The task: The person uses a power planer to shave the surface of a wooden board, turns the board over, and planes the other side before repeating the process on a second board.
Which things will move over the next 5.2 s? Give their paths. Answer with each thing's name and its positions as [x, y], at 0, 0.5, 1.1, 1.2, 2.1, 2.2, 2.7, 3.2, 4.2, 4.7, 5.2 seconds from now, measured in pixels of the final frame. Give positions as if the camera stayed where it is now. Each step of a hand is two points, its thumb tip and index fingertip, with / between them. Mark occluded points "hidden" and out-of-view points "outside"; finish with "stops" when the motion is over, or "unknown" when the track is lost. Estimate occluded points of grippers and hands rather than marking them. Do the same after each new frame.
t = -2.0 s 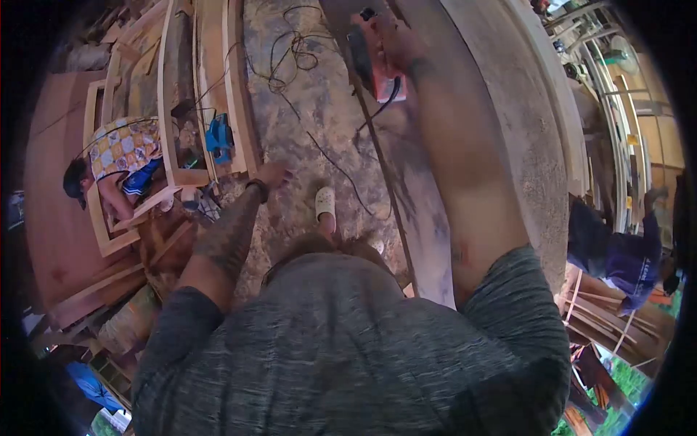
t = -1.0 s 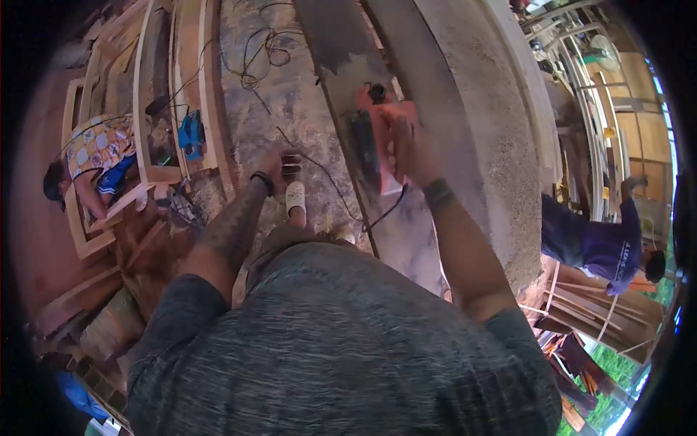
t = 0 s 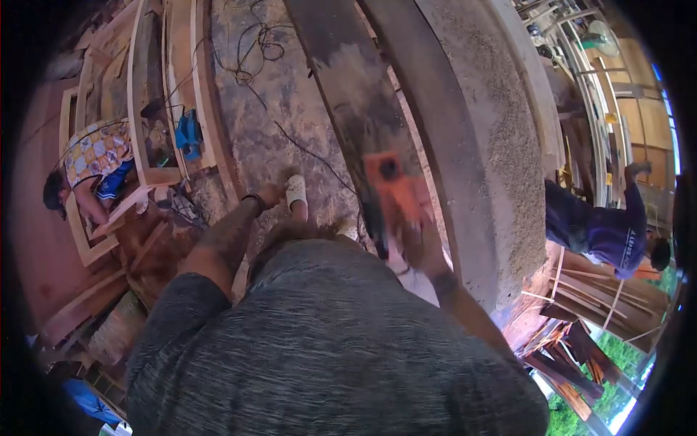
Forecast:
orange electric hand planer: [394, 202] [337, 83] [405, 218] [385, 182] [430, 232] [429, 197] [391, 94] [434, 223] outside [386, 120] [324, 3]
left hand: [281, 197]/[286, 189] [264, 186]/[266, 182] [400, 196]/[405, 184] [377, 159]/[384, 149] [437, 205]/[435, 199] [432, 168]/[430, 164] [378, 45]/[377, 42] [441, 195]/[438, 192] [262, 40]/[259, 41] [258, 154]/[252, 154] [245, 97]/[243, 101]
right hand: [408, 219]/[404, 205] [337, 71]/[336, 55] [407, 228]/[405, 214] [384, 182]/[387, 162] [438, 248]/[437, 241] [435, 207]/[434, 200] [405, 68]/[400, 80] [438, 248]/[441, 233] outside [398, 139]/[399, 141] outside

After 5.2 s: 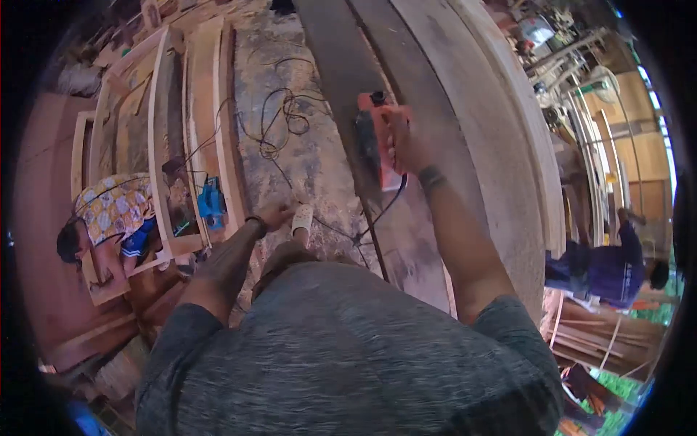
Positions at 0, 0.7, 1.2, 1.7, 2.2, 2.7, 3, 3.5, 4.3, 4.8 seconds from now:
orange electric hand planer: [383, 138] [405, 256] [363, 132] [387, 199] [385, 192] [341, 81] [391, 180] [394, 181] [329, 56] [407, 198]
left hand: [292, 212]/[287, 211] [292, 232]/[287, 231] [294, 218]/[289, 220] [388, 161]/[378, 151] [388, 166]/[377, 159] [338, 58]/[339, 53] [379, 152]/[376, 152] [389, 153]/[378, 148] [290, 172]/[278, 176] [281, 214]/[270, 215]
right hand: [390, 124]/[387, 122] [418, 282]/[418, 263] [369, 114]/[364, 116] [391, 205]/[389, 182] [389, 199]/[392, 178] [341, 61]/[342, 60] [394, 183]/[401, 170] [401, 193]/[398, 180] [329, 28]/[324, 39] [416, 216]/[414, 208]

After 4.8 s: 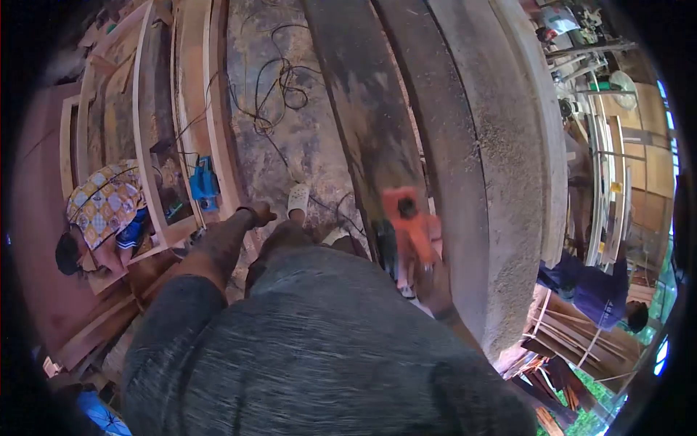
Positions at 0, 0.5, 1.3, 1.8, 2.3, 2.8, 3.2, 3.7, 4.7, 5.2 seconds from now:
orange electric hand planer: [409, 234] [370, 117] [418, 217] [402, 152] [371, 75] [386, 109] [432, 228] [415, 130] [368, 23] [392, 159]
left hand: [276, 217]/[264, 215] [290, 201]/[284, 199] [310, 143]/[313, 151] [304, 93]/[320, 106] [241, 160]/[250, 177] [288, 122]/[296, 126] [349, 125]/[338, 105] [348, 125]/[342, 102] [293, 90]/[286, 87] [279, 178]/[269, 181]
right hand: [416, 259]/[415, 243] [380, 102]/[372, 114] [425, 239]/[429, 223] [417, 162]/[414, 168] [387, 55]/[374, 68] [404, 100]/[399, 90] [448, 252]/[446, 246] [437, 121]/[425, 140] outside/[372, 4] [403, 184]/[401, 165]

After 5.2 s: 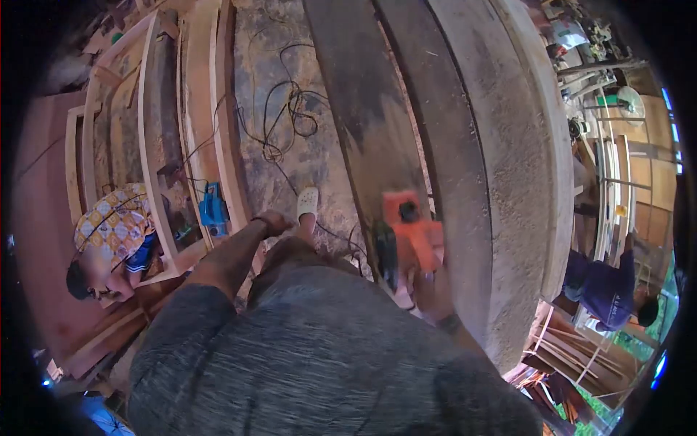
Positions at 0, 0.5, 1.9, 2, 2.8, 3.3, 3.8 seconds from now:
orange electric hand planer: [411, 240] [344, 57] [355, 138] [345, 107] outside [379, 179] [334, 52]
left hand: [292, 226]/[281, 226] [267, 193]/[258, 192] [271, 191]/[259, 193] [258, 179]/[248, 183] [207, 178]/[211, 178] [253, 141]/[250, 144] [256, 119]/[246, 123]
right hand: [419, 269]/[418, 243] [346, 23]/[344, 37] [363, 122]/[363, 140] [352, 91]/[355, 110] outside [385, 206]/[387, 191] [337, 48]/[341, 55]

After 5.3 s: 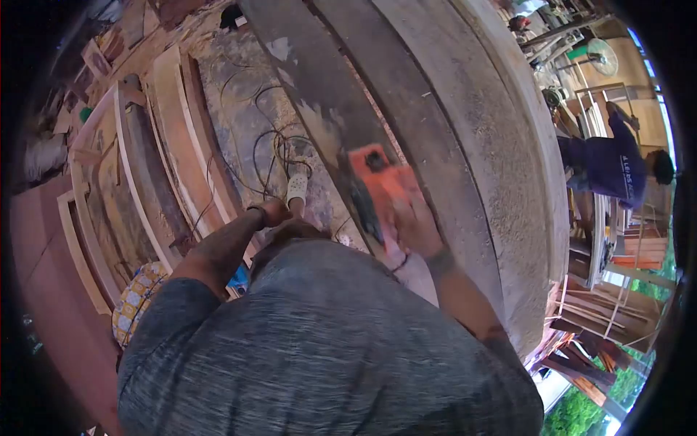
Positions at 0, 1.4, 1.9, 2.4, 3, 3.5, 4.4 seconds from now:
orange electric hand planer: [384, 196] [416, 225] [428, 247] [433, 231] [431, 221] [430, 214] [425, 252]
left hand: [288, 217]/[285, 217] [319, 138]/[320, 113] [346, 120]/[339, 84] [339, 108]/[329, 73] [349, 120]/[336, 86] [348, 122]/[355, 87] [266, 139]/[262, 123]
right hand: [395, 204]/[390, 193] [425, 231]/[430, 224] [436, 259]/[441, 260] [442, 243]/[444, 240] [441, 232]/[453, 223] [442, 220]/[461, 206] [433, 265]/[442, 255]

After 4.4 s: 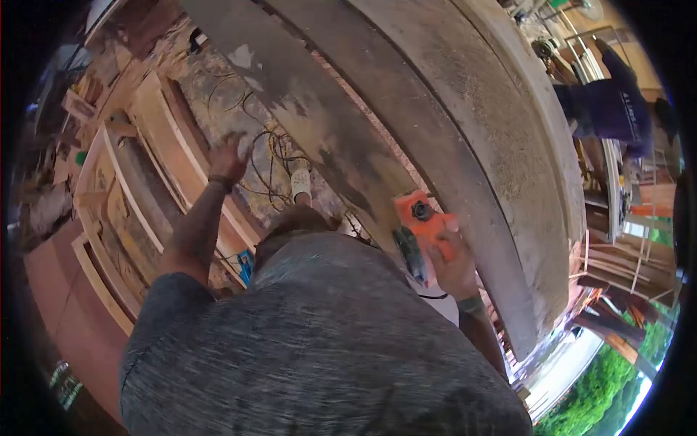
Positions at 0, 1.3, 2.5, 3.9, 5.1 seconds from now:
orange electric hand planer: [424, 234] [404, 219] [417, 209] [285, 64] [223, 30]
left hand: [250, 147]/[243, 132] [274, 208]/[273, 204] [272, 85]/[269, 107] [244, 148]/[253, 145] [202, 202]/[205, 208]
right hand: [433, 246]/[442, 234] [410, 225]/[409, 213] [432, 215]/[431, 204] [275, 38]/[278, 34] [202, 8]/[207, 8]

